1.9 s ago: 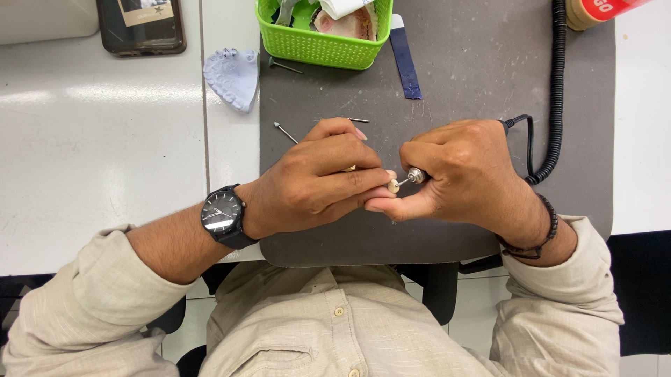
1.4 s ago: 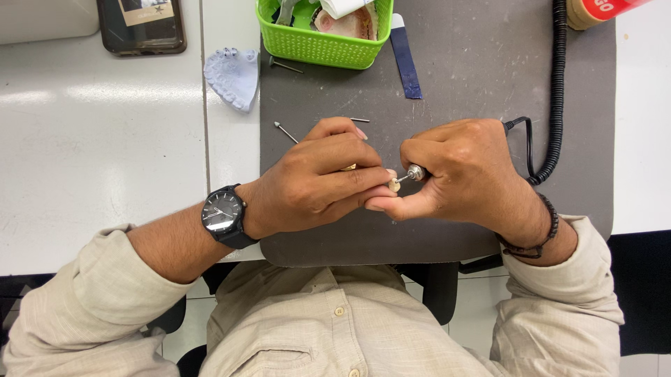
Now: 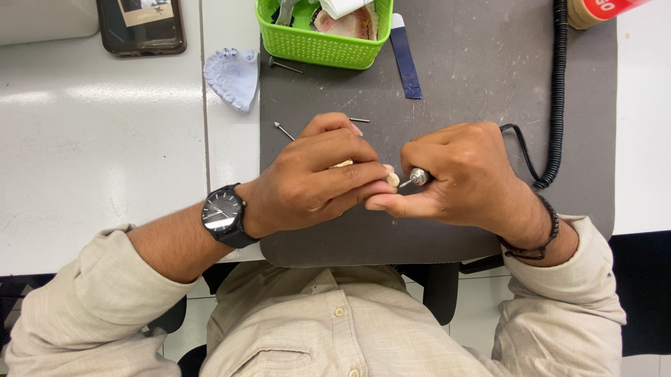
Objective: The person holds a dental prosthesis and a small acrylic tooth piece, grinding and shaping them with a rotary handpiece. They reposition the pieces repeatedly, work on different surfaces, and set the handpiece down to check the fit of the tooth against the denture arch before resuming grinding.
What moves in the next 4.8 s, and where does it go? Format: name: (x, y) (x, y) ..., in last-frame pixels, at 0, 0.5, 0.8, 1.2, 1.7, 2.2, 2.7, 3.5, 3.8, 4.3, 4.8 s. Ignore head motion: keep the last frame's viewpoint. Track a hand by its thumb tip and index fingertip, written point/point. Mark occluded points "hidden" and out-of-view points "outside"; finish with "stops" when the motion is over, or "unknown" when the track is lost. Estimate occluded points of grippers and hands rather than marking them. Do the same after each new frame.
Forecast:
black rotary handpiece with metal tip: (420, 176) (426, 166) (423, 173) (422, 177) (382, 201) (389, 191) (388, 190) (398, 207) (412, 243) (403, 264) (406, 260)
yellow dental arch model: (345, 163) (345, 163) (345, 163) (345, 163) (351, 172) (354, 165) (354, 166) (353, 181) (348, 215) (340, 229) (341, 234)
small ivory acrylic tooth piece: (393, 179) hidden hidden hidden (342, 171) (334, 173) (333, 177) (350, 184) (354, 212) (351, 226) (352, 227)
left hand: (385, 195)/(385, 174) (347, 180)/(323, 174) (345, 181)/(320, 176) (339, 187)/(338, 170) (338, 184)/(337, 172) (341, 188)/(334, 172) (338, 190)/(335, 171) (336, 186)/(335, 172) (339, 208)/(340, 191) (339, 219)/(343, 206) (338, 222)/(347, 205)
right hand: (373, 200)/(421, 180) (375, 185)/(428, 171) (374, 186)/(425, 176) (374, 186)/(418, 178) (356, 199)/(349, 175) (357, 199)/(370, 172) (355, 202)/(372, 174) (368, 216)/(375, 189) (364, 230)/(373, 211) (357, 248)/(368, 227) (359, 244)/(393, 232)

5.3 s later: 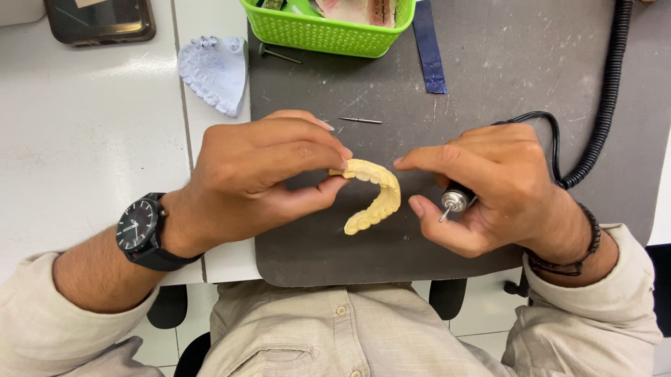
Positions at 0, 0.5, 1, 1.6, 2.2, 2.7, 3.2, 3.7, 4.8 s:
black rotary handpiece with metal tip: (457, 197) (442, 200) (450, 198) (452, 195) (448, 213) (449, 228) (447, 231) (441, 224) (451, 200)
yellow dental arch model: (389, 190) (391, 184) (394, 190) (389, 189) (380, 199) (382, 213) (382, 214) (380, 210) (399, 194)
small ivory acrylic tooth piece: (364, 175) (371, 184) (369, 190) (370, 196) (367, 206) (368, 216) (368, 216) (370, 220) (371, 185)
left hand: (343, 178)/(339, 163) (349, 191)/(348, 175) (351, 198)/(345, 180) (352, 208)/(348, 179) (362, 218)/(349, 198) (359, 220)/(347, 196) (361, 219)/(352, 195) (358, 222)/(349, 192) (357, 209)/(342, 167)
right hand: (413, 194)/(403, 163) (385, 212)/(394, 170) (391, 226)/(402, 175) (392, 227)/(406, 175) (382, 231)/(399, 185) (384, 260)/(404, 202) (380, 262)/(403, 205) (381, 254)/(393, 198) (397, 242)/(400, 177)

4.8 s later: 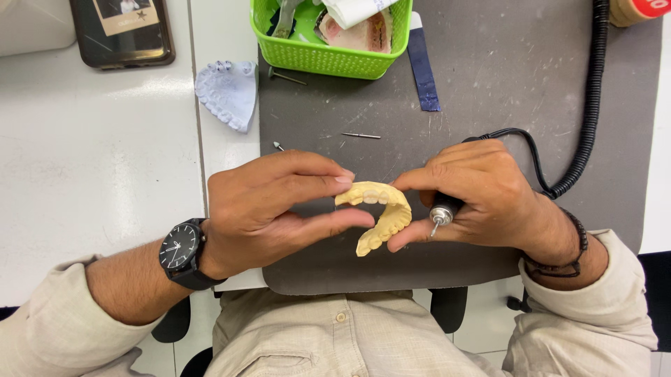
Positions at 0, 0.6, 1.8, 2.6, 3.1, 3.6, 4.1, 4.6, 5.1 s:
black rotary handpiece with metal tip: (445, 210) (429, 167) (422, 167) (422, 171) (420, 172) stops
yellow dental arch model: (396, 205) (380, 154) (379, 151) (378, 156) stops
small ivory acrylic tooth piece: (370, 197) (358, 147) (356, 144) (356, 149) (356, 149) (356, 151) (351, 151) stops
left hand: (357, 219)/(343, 180) (346, 162)/(338, 137) (347, 161)/(336, 137) (345, 166)/(337, 141) (345, 166)/(338, 141) (344, 166)/(337, 139) (338, 162)/(332, 145) (341, 163)/(328, 147) (340, 164)/(325, 148)
right hand: (395, 250)/(397, 189) (381, 190)/(381, 134) (377, 187)/(379, 133) (379, 186)/(380, 139) (378, 190)/(379, 139) (378, 188)/(381, 143) (377, 188)/(377, 142) (380, 191)/(370, 134) (381, 190)/(371, 133)

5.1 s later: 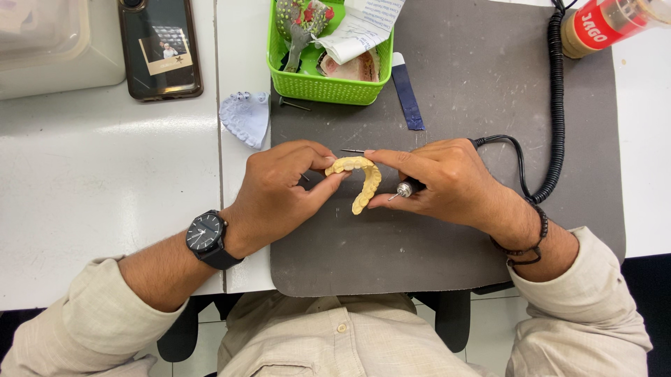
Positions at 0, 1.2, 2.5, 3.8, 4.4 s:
black rotary handpiece with metal tip: (408, 187) (419, 180) (419, 182) (465, 222) (464, 215)
yellow dental arch model: (370, 173) (351, 136) (352, 136) (370, 171) (373, 168)
small ivory acrylic tooth piece: (348, 167) (327, 154) (328, 154) (347, 193) (349, 186)
left hand: (340, 180)/(326, 166) (340, 176)/(310, 173) (341, 174)/(311, 172) (358, 206)/(325, 208) (354, 200)/(330, 200)
right hand: (377, 204)/(366, 152) (383, 173)/(382, 150) (384, 177)/(381, 152) (400, 212)/(409, 181) (396, 226)/(410, 179)

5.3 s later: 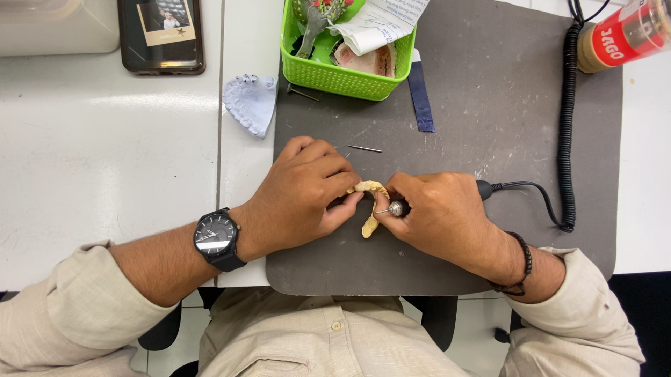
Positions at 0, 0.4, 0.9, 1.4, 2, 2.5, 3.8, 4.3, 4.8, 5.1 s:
black rotary handpiece with metal tip: (398, 208) (432, 204) (426, 226) (425, 215) (411, 217) (410, 221) (409, 219) (410, 218) (411, 221) (408, 227)
small ivory acrylic tooth piece: (361, 187) (367, 182) (379, 200) (385, 214) (388, 222) (389, 222) (388, 224) stops
left hand: (356, 200)/(355, 187) (358, 194)/(367, 177) (367, 214)/(383, 193) (375, 221)/(382, 213) (371, 226)/(384, 219) (373, 226)/(386, 221) stops
right hand: (375, 198)/(392, 194) (382, 198)/(394, 177) (385, 210)/(390, 199) (374, 233)/(419, 211) (361, 241)/(423, 222) (362, 240)/(422, 227) (363, 239)/(418, 225) (363, 241)/(422, 224) (363, 244)/(419, 228) (362, 243)/(418, 233)

